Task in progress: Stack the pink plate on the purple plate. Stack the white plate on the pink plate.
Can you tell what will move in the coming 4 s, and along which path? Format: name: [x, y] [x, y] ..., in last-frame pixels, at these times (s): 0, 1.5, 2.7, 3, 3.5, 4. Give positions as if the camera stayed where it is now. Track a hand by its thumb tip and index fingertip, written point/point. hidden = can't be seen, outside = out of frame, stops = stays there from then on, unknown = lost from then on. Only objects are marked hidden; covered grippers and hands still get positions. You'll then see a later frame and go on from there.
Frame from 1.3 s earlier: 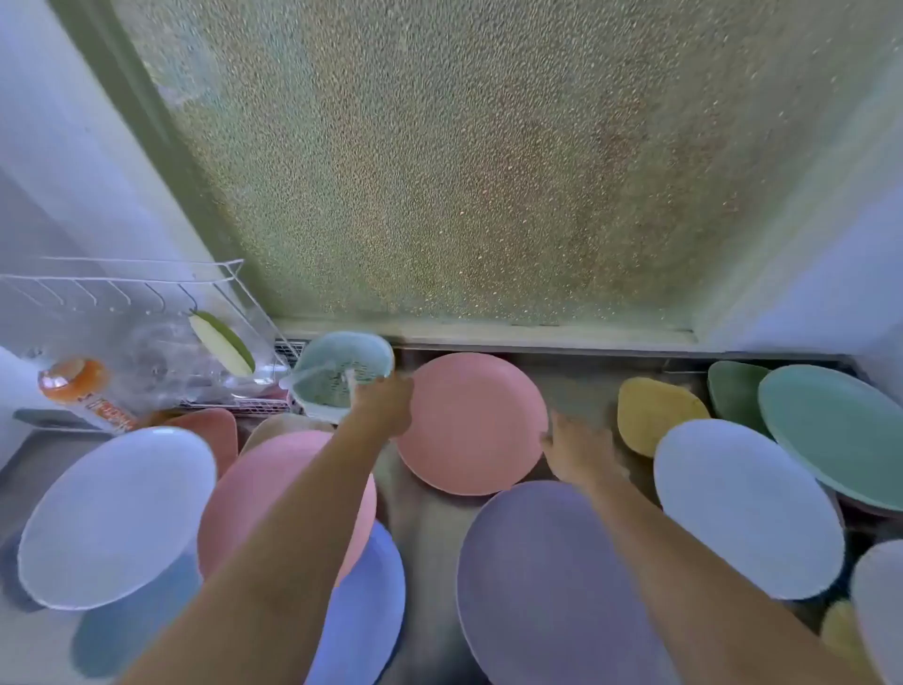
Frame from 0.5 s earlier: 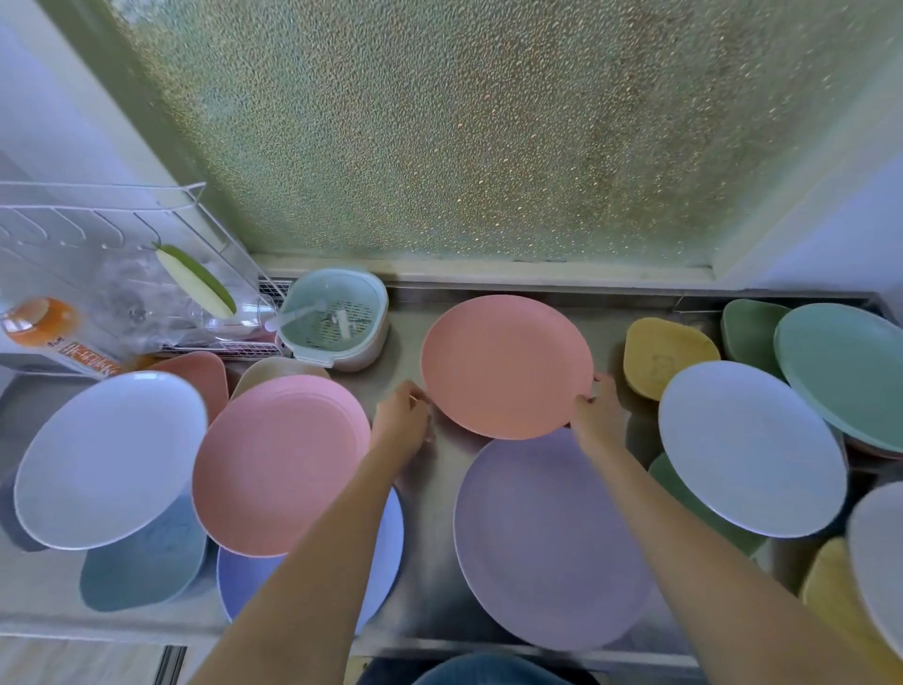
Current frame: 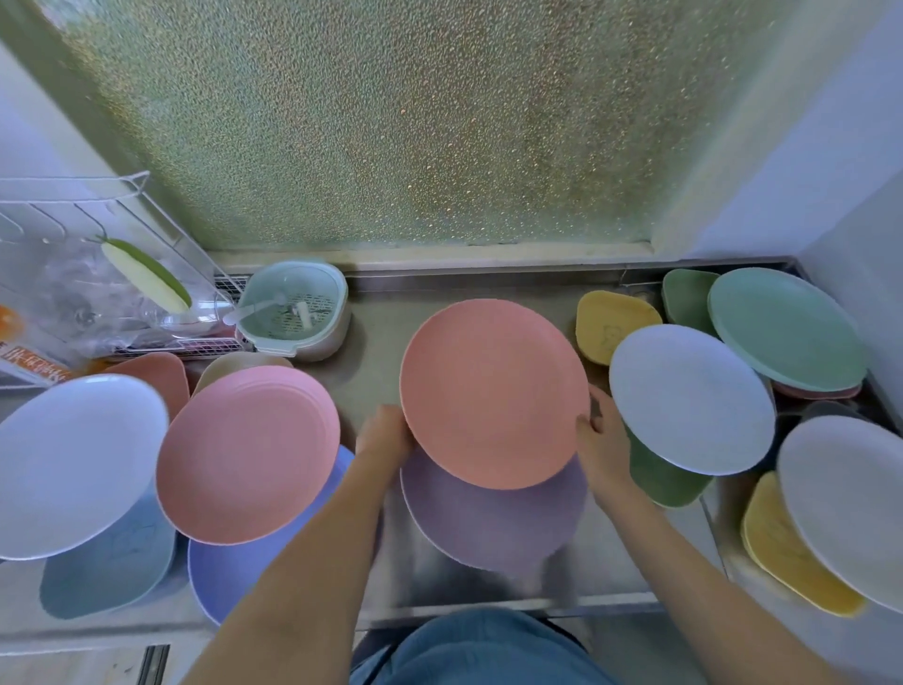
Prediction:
large salmon-pink round plate: [494, 393] [489, 453] [503, 519] stops
off-white round plate: [851, 504] [851, 504] outside [781, 403] [500, 465] [516, 453]
left hand: [403, 431]/[406, 431] [398, 429]/[402, 420] [428, 450]/[404, 426] [434, 423]/[419, 420] [410, 419]/[405, 432] [431, 443]/[427, 406]
right hand: [579, 416]/[581, 384] [596, 442]/[592, 432] [818, 536]/[795, 516] [760, 482]/[722, 480] [571, 449]/[578, 493] [586, 451]/[592, 477]

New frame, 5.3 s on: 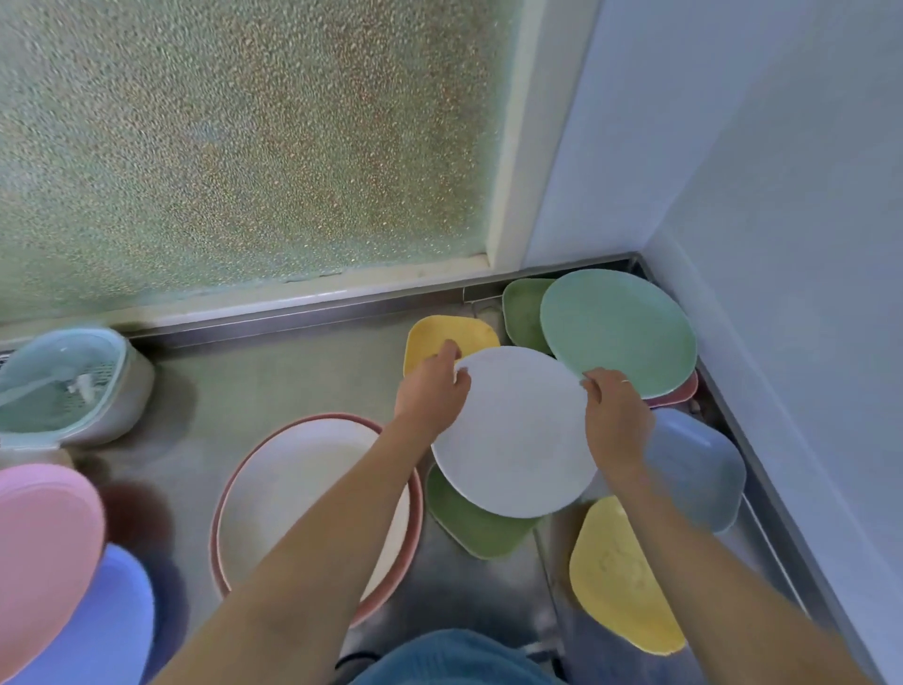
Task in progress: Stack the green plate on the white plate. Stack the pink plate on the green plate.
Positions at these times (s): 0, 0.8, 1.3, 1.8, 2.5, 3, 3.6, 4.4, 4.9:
green round plate: [618, 332] [377, 397] [320, 528] [314, 524] [268, 532] [211, 556] [211, 556] [211, 556] hidden
pink round plate: [35, 558] [35, 558] [35, 558] [35, 558] [35, 558] [35, 558] [25, 567] [211, 516] [224, 549]
left hand: [461, 366]/[455, 354] [277, 413]/[286, 416] [221, 529]/[222, 512] [227, 530]/[222, 490] [176, 564]/[168, 510] [39, 610]/[55, 570] outside [90, 554]/[101, 516] [137, 591]/[129, 527]
right hand: [596, 382]/[591, 378] [460, 414]/[472, 389] [404, 493]/[411, 456] [394, 496]/[405, 455] [359, 503]/[363, 455] [226, 526]/[226, 496] [85, 561]/[96, 506] [302, 466]/[309, 433] [308, 487]/[322, 445]

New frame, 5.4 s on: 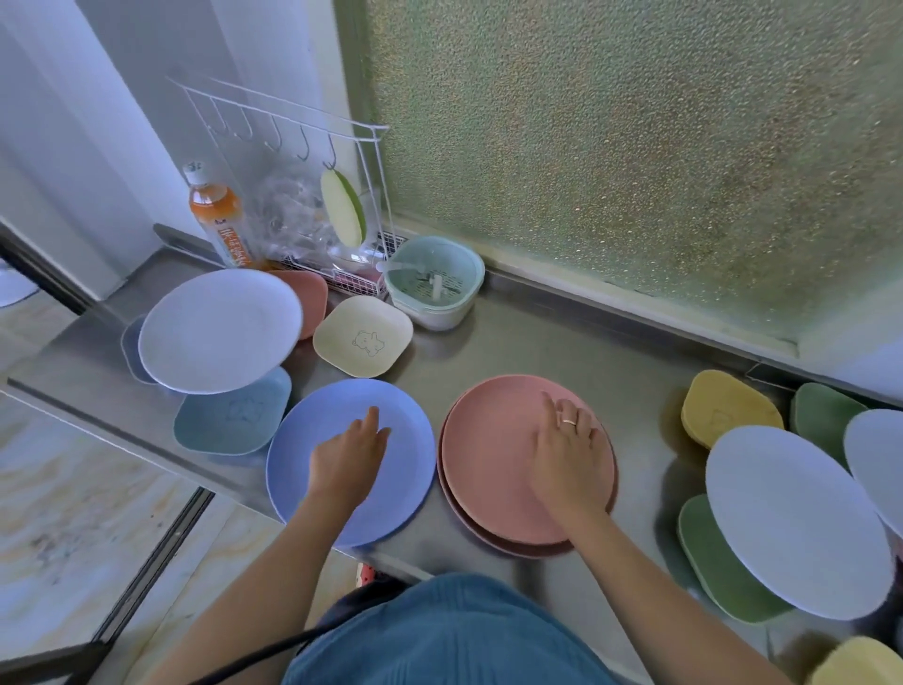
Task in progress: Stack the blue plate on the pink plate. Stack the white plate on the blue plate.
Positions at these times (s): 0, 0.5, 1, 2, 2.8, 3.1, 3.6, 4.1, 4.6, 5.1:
blue round plate: [350, 460] [350, 460] [353, 451] [530, 456] [523, 456] [528, 456] [472, 443] stops
white round plate: [220, 331] [220, 331] [220, 331] [220, 331] [220, 331] [220, 331] [220, 331] [220, 331] [214, 324] [256, 346]
left hand: [378, 431]/[369, 410] [266, 461]/[259, 452] [267, 431]/[261, 444] [453, 403]/[445, 418] [449, 423]/[446, 407] [449, 425]/[452, 385] [395, 421]/[394, 380] [237, 340]/[219, 317] [178, 362]/[159, 331] [188, 341]/[194, 341]
right hand: [541, 429]/[548, 393] [433, 425]/[423, 396] [430, 396]/[414, 380] [611, 432]/[601, 400] [602, 451]/[598, 412] [599, 455]/[611, 430] [548, 437]/[556, 412] [356, 360]/[348, 340] [288, 340]/[285, 354] [352, 352]/[353, 364]

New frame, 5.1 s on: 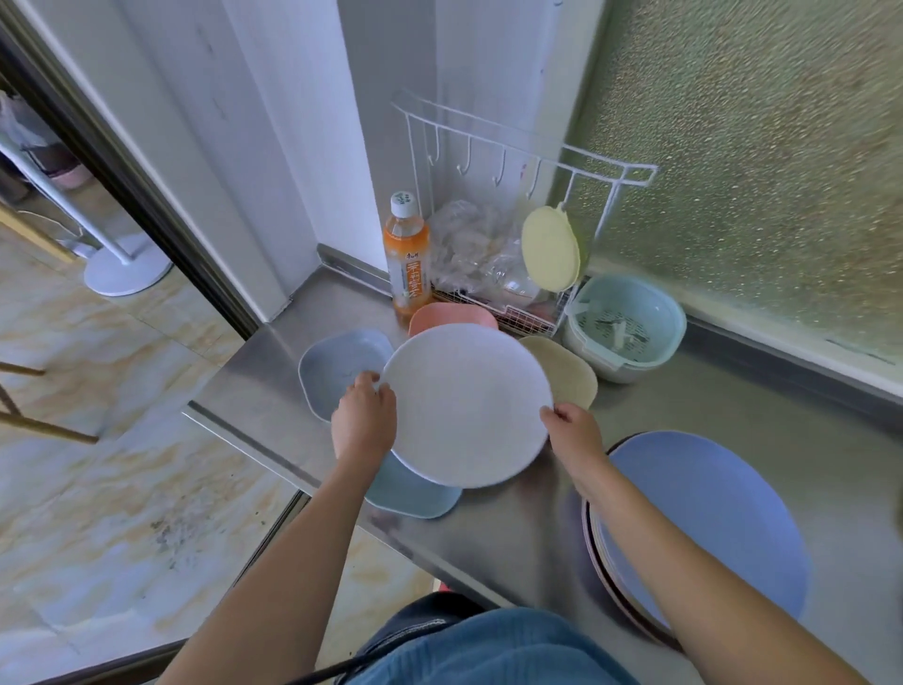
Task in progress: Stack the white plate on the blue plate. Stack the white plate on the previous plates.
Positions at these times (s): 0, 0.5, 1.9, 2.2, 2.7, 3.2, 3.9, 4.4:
white round plate: [464, 404] [648, 464] [862, 582] outside outside outside outside hidden
white round plate: outside outside outside outside outside outside outside [823, 580]
left hand: [378, 384]/[376, 381] [518, 410]/[510, 441] [659, 476]/[636, 482] [735, 503]/[707, 511] [750, 511]/[711, 518] [754, 510]/[714, 518] [754, 514]/[720, 518] [757, 509]/[749, 518]
right hand: [544, 409]/[554, 427] [722, 449]/[729, 479] [852, 561]/[833, 544] outside outside outside outside outside

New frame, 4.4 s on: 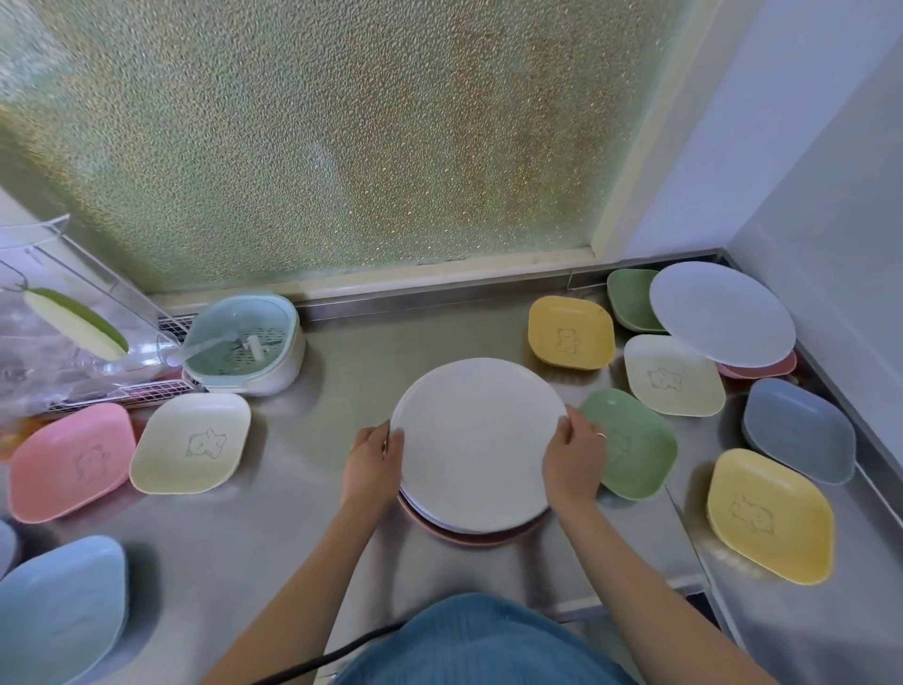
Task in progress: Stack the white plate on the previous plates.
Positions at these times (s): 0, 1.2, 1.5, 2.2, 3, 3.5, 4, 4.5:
large salmon-pink round plate: [473, 540] [473, 540] [473, 540] [473, 540] [473, 540] [473, 540] [481, 540] [368, 579]
white round plate: [721, 314] [721, 314] [721, 315] [516, 333] [480, 438] [478, 438] [455, 443] [303, 485]
left hand: [394, 431]/[402, 439] [448, 368]/[439, 368] [446, 369]/[440, 372] [405, 374]/[405, 370] [390, 456]/[378, 423] [400, 453]/[394, 433] [374, 464]/[372, 444] [225, 511]/[219, 485]
right hand: [569, 418]/[566, 405] [689, 342]/[663, 346] [682, 345]/[681, 329] [569, 379]/[588, 391] [548, 422]/[577, 448] [540, 419]/[553, 397] [524, 412]/[522, 401] [396, 442]/[402, 427]

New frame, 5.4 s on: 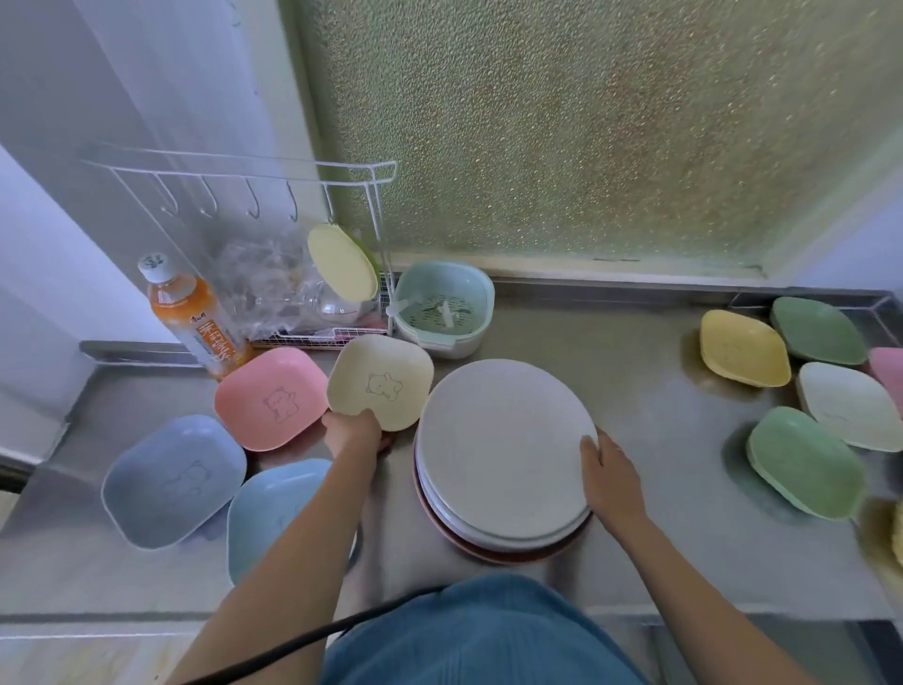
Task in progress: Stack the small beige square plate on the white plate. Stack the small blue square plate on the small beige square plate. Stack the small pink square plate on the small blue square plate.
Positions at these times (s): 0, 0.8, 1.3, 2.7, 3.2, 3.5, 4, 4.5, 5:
small beige square plate: [380, 381] [461, 381] [512, 447] [534, 451] hidden hidden hidden hidden hidden
small light-blue square plate: [275, 516] [275, 516] [275, 516] [376, 432] [524, 441] [516, 447] [502, 434] stops
small pink square plate: [272, 398] [272, 398] [272, 398] [272, 398] [272, 398] [272, 398] [272, 398] [283, 396] [319, 406]
small grey-blue square plate: [174, 480] [174, 480] [174, 480] [174, 480] [174, 480] [174, 480] [174, 480] [183, 477] [211, 484]
left hand: [364, 418]/[350, 416] [433, 422]/[418, 398] [467, 438]/[448, 465] [310, 448]/[313, 460] [472, 450]/[453, 456] [466, 457]/[448, 454] [432, 425]/[413, 448] [241, 512]/[218, 489] [232, 518]/[237, 535]
right hand: [588, 437]/[576, 430] [535, 390]/[549, 367] [567, 435]/[569, 398] [438, 418]/[430, 378] [582, 437]/[579, 394] [573, 443]/[574, 397] [547, 421]/[563, 375] [323, 439]/[297, 411] [327, 426]/[322, 420]

